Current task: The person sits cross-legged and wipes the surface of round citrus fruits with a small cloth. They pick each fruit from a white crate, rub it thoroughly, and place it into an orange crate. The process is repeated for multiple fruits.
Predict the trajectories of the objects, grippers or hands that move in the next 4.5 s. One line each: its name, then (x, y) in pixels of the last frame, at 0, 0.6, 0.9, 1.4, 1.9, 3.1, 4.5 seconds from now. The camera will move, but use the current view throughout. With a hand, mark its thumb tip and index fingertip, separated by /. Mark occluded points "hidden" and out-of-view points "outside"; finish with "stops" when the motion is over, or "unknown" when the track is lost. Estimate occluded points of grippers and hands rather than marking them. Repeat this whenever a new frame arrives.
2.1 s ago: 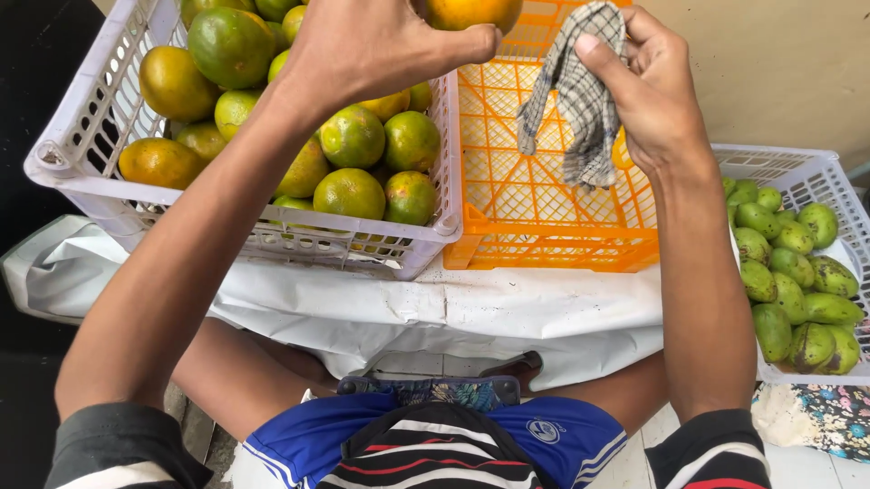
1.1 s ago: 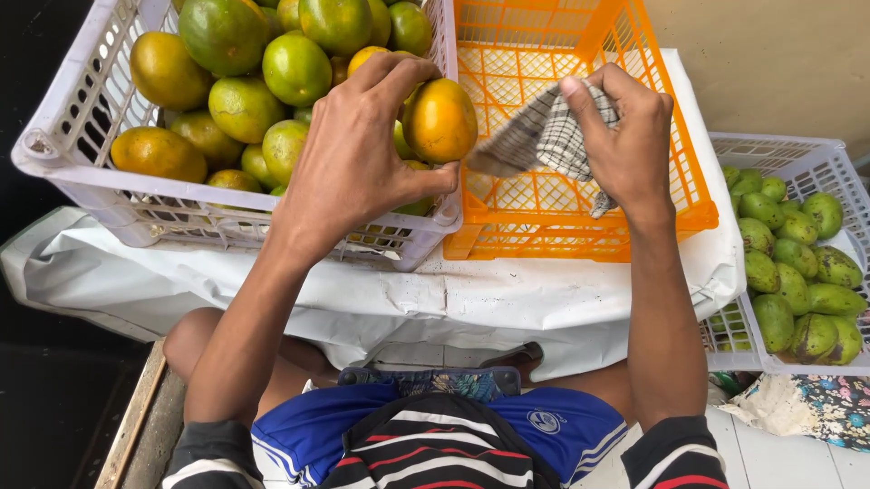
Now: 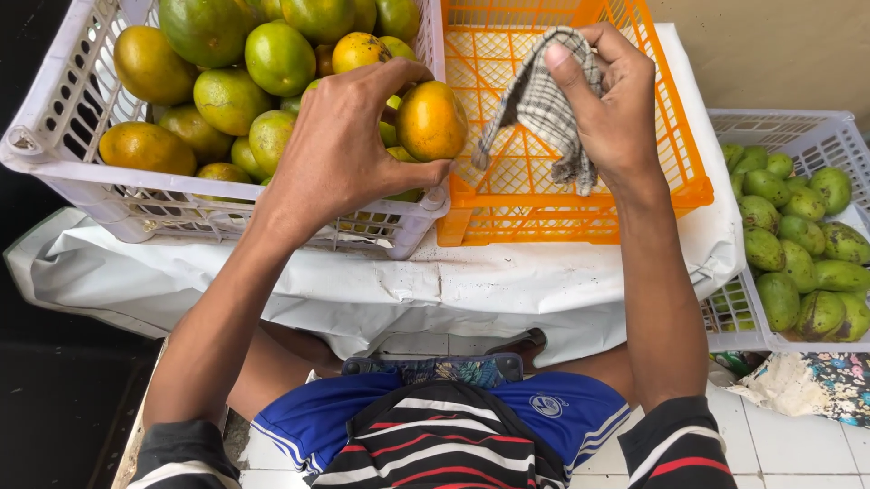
yellow-orange citrus fruit: (432, 121) (465, 81) (483, 100) (474, 97) (481, 102) (482, 92) (484, 132)
small checkered cloth: (546, 106) (516, 102) (507, 101) (508, 120) (511, 97) (510, 142) (502, 160)
left hand: (440, 166)/(431, 90) (475, 133)/(464, 38) (491, 143)/(482, 62) (479, 141)/(459, 68) (501, 152)/(482, 46) (490, 146)/(485, 38) (499, 182)/(478, 93)
right hand: (551, 46)/(555, 58) (533, 57)/(514, 44) (525, 66)/(485, 19) (521, 90)/(484, 70) (525, 81)/(507, 40) (531, 59)/(504, 60) (534, 117)/(510, 90)

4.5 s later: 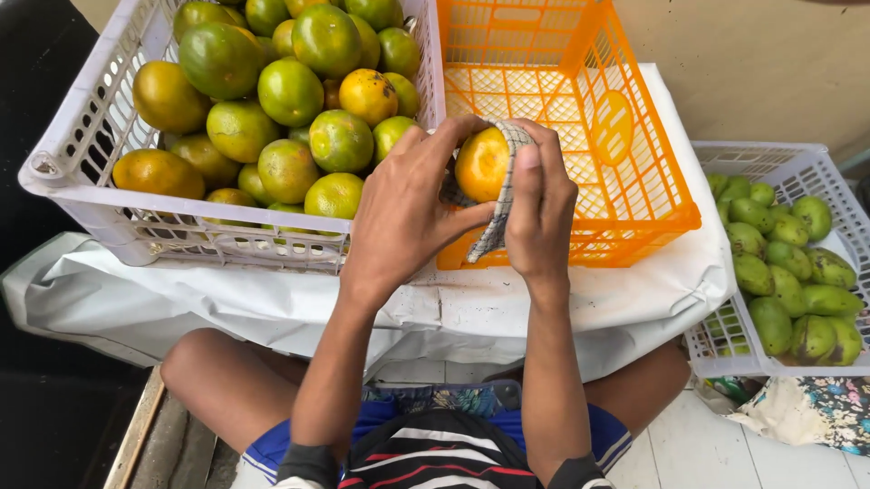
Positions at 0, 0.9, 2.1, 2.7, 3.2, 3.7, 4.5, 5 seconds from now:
yellow-orange citrus fruit: (487, 164) (487, 158) (477, 157) (478, 147) (480, 162) (478, 138) (474, 159) (485, 151)
small checkered cloth: (504, 190) (508, 196) (495, 179) (495, 173) (505, 182) (512, 172) (487, 181) (504, 189)
left hand: (501, 211)/(481, 129) (495, 201)/(466, 135) (480, 200)/(482, 119) (480, 198)/(484, 114) (488, 206)/(486, 121) (494, 185)/(475, 99) (475, 206)/(473, 108) (483, 199)/(474, 100)
right hand: (534, 151)/(510, 126) (537, 148)/(506, 112) (511, 145)/(495, 131) (507, 142)/(497, 116) (512, 137)/(488, 133) (522, 149)/(525, 103) (533, 168)/(512, 104) (551, 167)/(527, 120)

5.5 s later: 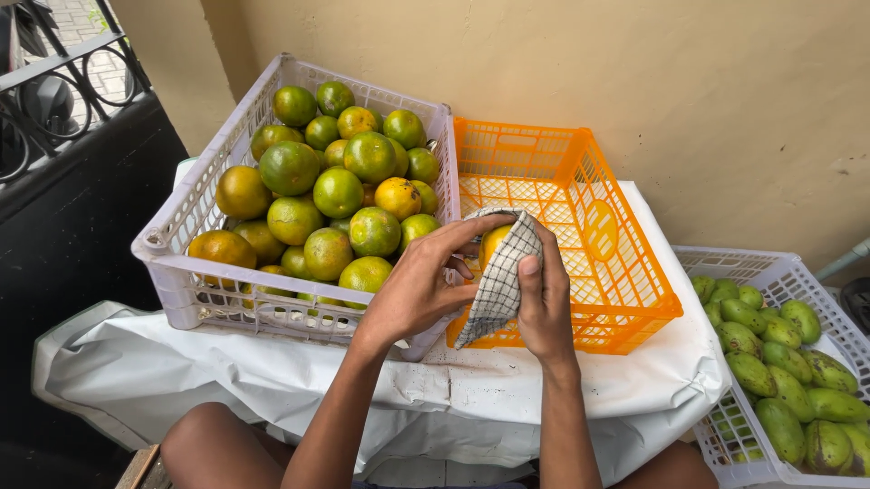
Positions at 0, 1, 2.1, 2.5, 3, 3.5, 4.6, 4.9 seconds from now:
yellow-orange citrus fruit: (502, 250) (495, 240) (500, 239) (502, 256) (499, 244) (510, 254) (477, 362) (473, 360)
small checkered cloth: (502, 278) (488, 284) (488, 296) (502, 309) (485, 298) (489, 309) (495, 382) (497, 376)
left hand: (500, 289)/(505, 211) (500, 276)/(501, 205) (501, 275)/(506, 202) (505, 289)/(518, 218) (502, 281)/(501, 203) (501, 290)/(512, 218) (480, 395)/(470, 330) (478, 394)/(467, 327)
right hand: (541, 260)/(529, 220) (516, 253)/(512, 223) (526, 243)/(516, 205) (547, 248)/(519, 248) (498, 260)/(512, 209) (537, 268)/(535, 215) (519, 375)/(503, 341) (508, 384)/(515, 339)

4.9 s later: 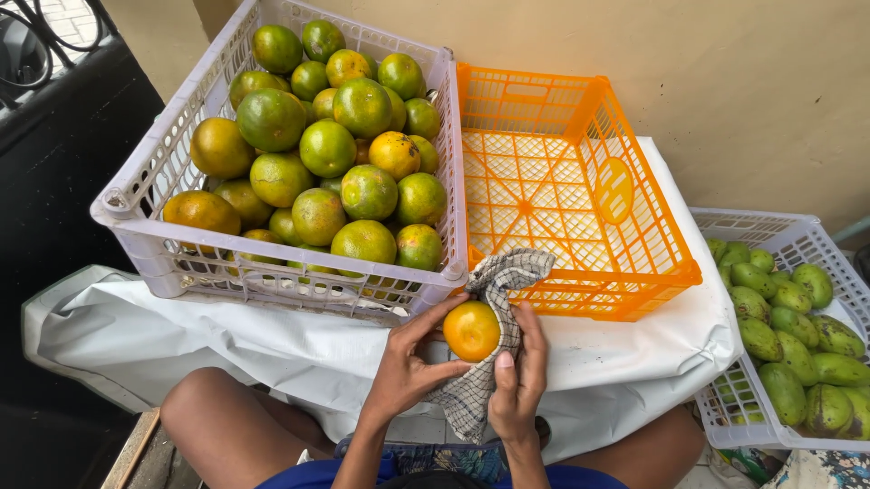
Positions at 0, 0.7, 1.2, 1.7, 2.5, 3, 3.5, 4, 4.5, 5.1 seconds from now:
yellow-orange citrus fruit: (472, 330) (474, 330) (519, 267) (482, 182) (484, 177) (488, 180) (497, 194) (492, 186) (479, 161) (497, 196)
small checkered cloth: (496, 346) (490, 348) (530, 336) (487, 226) (488, 235) (488, 233) (510, 236) (492, 229) (487, 221) (525, 226)
left hand: (477, 367)/(466, 297) (477, 368)/(466, 297) (516, 321)/(507, 216) (452, 222)/(489, 146) (463, 224)/(490, 146) (486, 230)/(490, 152) (497, 238)/(501, 158) (475, 233)/(496, 157) (482, 202)/(479, 134) (507, 235)/(504, 163)
right hand: (508, 354)/(517, 308) (502, 356)/(505, 308) (557, 313)/(588, 264) (514, 169)/(510, 152) (499, 203)/(512, 144) (512, 193)/(506, 162) (550, 181)/(520, 197) (510, 200)/(520, 162) (493, 197)/(524, 164) (553, 171)/(525, 202)

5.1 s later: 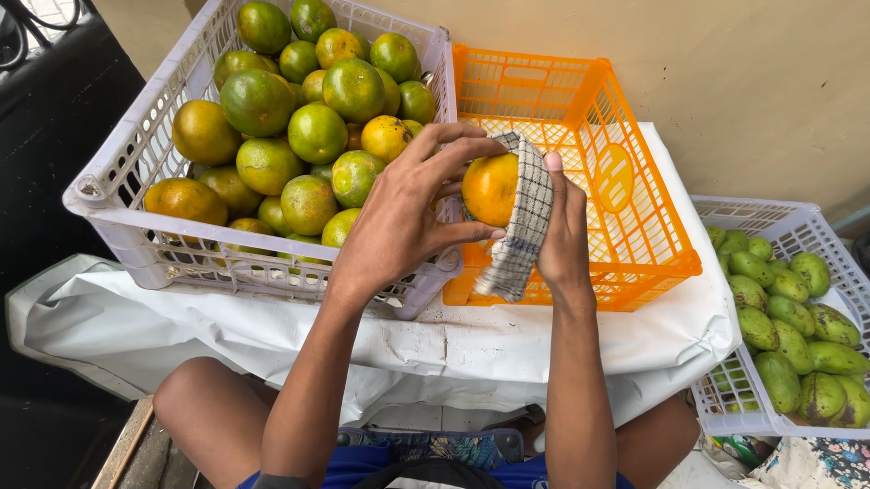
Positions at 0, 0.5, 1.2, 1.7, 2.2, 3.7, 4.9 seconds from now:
yellow-orange citrus fruit: (495, 189) (490, 194) (488, 170) (465, 139) (494, 206) (493, 188) (474, 164)
small checkered cloth: (523, 220) (498, 228) (518, 236) (486, 210) (524, 209) (538, 166) (500, 175)
left hand: (505, 231)/(502, 156) (489, 233)/(501, 155) (503, 217)/(481, 140) (491, 185)/(453, 114) (503, 253)/(503, 162) (505, 234)/(502, 151) (470, 210)/(481, 126)
right hand: (553, 163)/(523, 194) (526, 184)/(526, 162) (533, 165)/(535, 167) (508, 182)/(514, 146) (556, 174)/(517, 137) (555, 167)/(558, 137) (502, 192)/(524, 121)

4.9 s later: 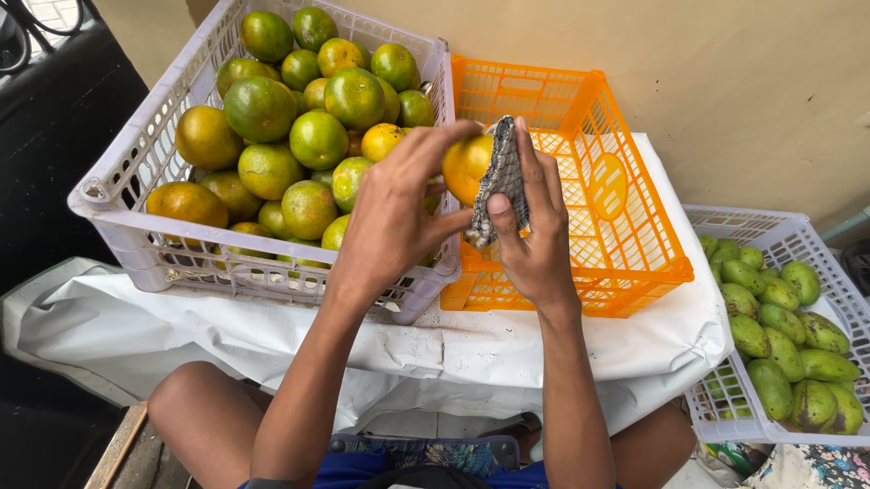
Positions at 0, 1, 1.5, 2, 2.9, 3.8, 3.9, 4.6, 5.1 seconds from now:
yellow-orange citrus fruit: (473, 168) (494, 207) (474, 157) (487, 193) (502, 209) (497, 197) (480, 159) (505, 201) (475, 168)
small checkered cloth: (499, 179) (507, 176) (500, 172) (501, 179) (515, 168) (505, 168) (500, 166) (526, 171) (499, 161)
left hand: (469, 213)/(481, 131) (487, 245)/(500, 171) (481, 203)/(468, 127) (491, 234)/(495, 156) (487, 248)/(509, 170) (500, 234)/(501, 155) (485, 207)/(481, 129) (508, 241)/(506, 157) (475, 217)/(473, 136)
right hand: (500, 196)/(522, 127) (520, 187)/(500, 159) (495, 198)/(514, 132) (519, 180)/(509, 147) (539, 178)/(515, 169) (547, 175)/(508, 128) (520, 180)/(516, 128) (560, 174)/(521, 142) (524, 182)/(510, 140)

